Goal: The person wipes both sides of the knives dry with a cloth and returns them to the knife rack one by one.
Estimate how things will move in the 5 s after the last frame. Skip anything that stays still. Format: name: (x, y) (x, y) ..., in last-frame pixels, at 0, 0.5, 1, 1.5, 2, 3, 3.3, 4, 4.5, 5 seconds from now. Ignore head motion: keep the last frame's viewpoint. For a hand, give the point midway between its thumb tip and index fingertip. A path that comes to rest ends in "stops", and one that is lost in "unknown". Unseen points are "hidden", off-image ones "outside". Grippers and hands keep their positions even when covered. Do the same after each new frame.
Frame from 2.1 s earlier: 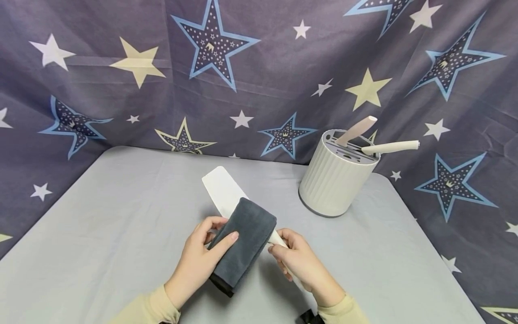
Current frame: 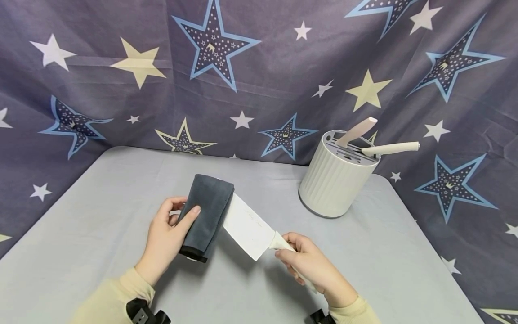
white cleaver: (244, 223) (254, 224) (241, 198) (253, 206) (268, 195) (253, 196) (246, 199) (239, 207) (238, 214) (236, 218)
folded dark gray cloth: (205, 216) (222, 231) (238, 246) (244, 259) (240, 264) (239, 236) (241, 234) (240, 244) (233, 243) (226, 237)
left hand: (190, 203) (208, 217) (227, 229) (233, 239) (233, 248) (227, 217) (221, 208) (206, 207) (203, 206) (202, 201)
right hand: (269, 252) (267, 249) (267, 245) (269, 241) (278, 230) (263, 230) (259, 231) (255, 235) (255, 239) (258, 243)

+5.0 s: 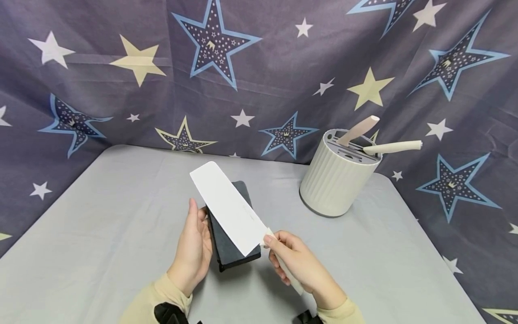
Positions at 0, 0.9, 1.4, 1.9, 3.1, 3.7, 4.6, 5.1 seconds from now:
white cleaver: (236, 218) (243, 231) (242, 228) (239, 223) (232, 206) (232, 187) (247, 172) (253, 170)
folded dark gray cloth: (227, 237) (202, 222) (200, 219) (207, 222) (221, 231) (235, 230) (244, 234) (248, 241)
left hand: (202, 200) (178, 188) (177, 186) (180, 191) (192, 197) (221, 205) (240, 228) (242, 234)
right hand: (259, 243) (271, 253) (270, 250) (265, 245) (254, 229) (252, 213) (260, 199) (266, 197)

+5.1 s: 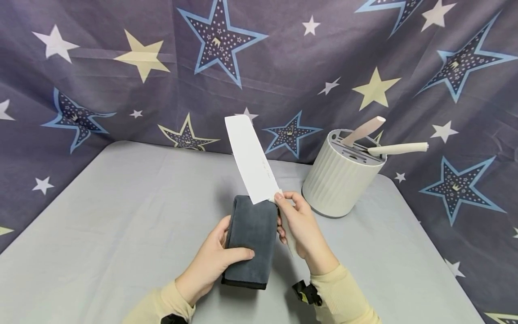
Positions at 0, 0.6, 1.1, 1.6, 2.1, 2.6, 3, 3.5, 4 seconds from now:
white cleaver: (257, 169) (253, 176) (250, 183) (248, 194) (247, 206) (247, 214) (246, 220) (250, 223) (255, 221)
folded dark gray cloth: (251, 240) (246, 234) (243, 231) (240, 230) (237, 231) (230, 230) (219, 225) (208, 206) (202, 200)
left hand: (245, 234) (240, 227) (237, 223) (233, 221) (226, 219) (220, 215) (211, 209) (197, 199) (190, 195)
right hand: (269, 197) (266, 202) (263, 208) (263, 217) (265, 228) (267, 235) (268, 243) (272, 246) (276, 244)

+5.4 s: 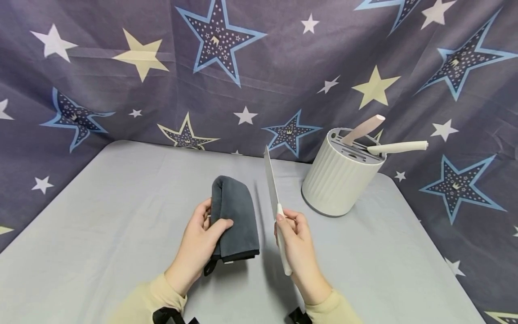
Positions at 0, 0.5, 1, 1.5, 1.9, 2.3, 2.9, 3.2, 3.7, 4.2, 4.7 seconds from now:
white cleaver: (273, 188) (264, 183) (258, 179) (262, 180) (272, 174) (271, 171) (261, 174) (267, 173) (264, 176) (269, 175) (284, 169)
folded dark gray cloth: (235, 219) (246, 223) (248, 227) (253, 234) (262, 247) (260, 243) (249, 229) (245, 221) (241, 219) stops
left hand: (220, 207) (238, 211) (241, 215) (246, 222) (256, 230) (254, 227) (242, 216) (236, 210) (230, 207) stops
right hand: (273, 214) (259, 212) (259, 211) (263, 207) (271, 198) (270, 199) (259, 206) (258, 206) (263, 206) (272, 203) (281, 201)

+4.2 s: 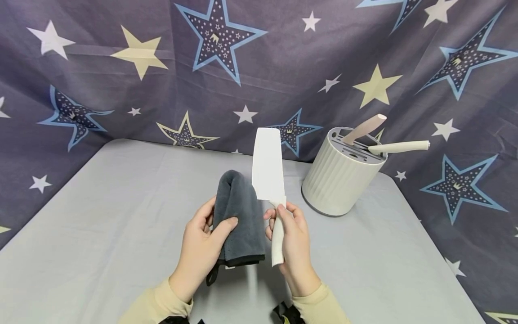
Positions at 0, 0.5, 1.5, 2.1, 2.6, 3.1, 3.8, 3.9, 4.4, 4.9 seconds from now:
white cleaver: (270, 175) (284, 169) (280, 165) (273, 167) (269, 169) (271, 169) (280, 164) (281, 164) (279, 167) (269, 175)
folded dark gray cloth: (240, 217) (241, 216) (246, 221) (251, 228) (253, 232) (256, 240) (265, 256) (265, 256) (263, 248) (251, 233)
left hand: (226, 205) (227, 205) (236, 210) (246, 216) (248, 220) (248, 227) (258, 241) (258, 241) (254, 233) (242, 219)
right hand: (272, 203) (281, 202) (267, 199) (260, 205) (257, 206) (257, 206) (267, 199) (267, 199) (263, 203) (256, 209)

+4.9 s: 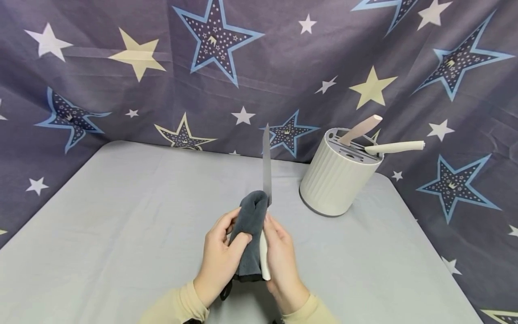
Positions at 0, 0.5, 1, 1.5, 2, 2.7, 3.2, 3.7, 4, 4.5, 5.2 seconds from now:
white cleaver: (267, 176) (265, 180) (274, 176) (279, 175) (285, 171) (282, 161) (290, 143) (323, 116) (355, 114) (378, 131) (394, 146)
folded dark gray cloth: (249, 233) (251, 236) (260, 248) (266, 258) (270, 267) (264, 262) (244, 248) (221, 237) (203, 233) (199, 231) (192, 237)
left hand: (240, 220) (241, 223) (252, 232) (258, 241) (262, 251) (255, 242) (234, 231) (209, 220) (191, 215) (179, 214) (175, 216)
right hand: (254, 209) (254, 211) (260, 209) (267, 204) (274, 203) (282, 195) (298, 180) (341, 153) (383, 145) (418, 144) (429, 139)

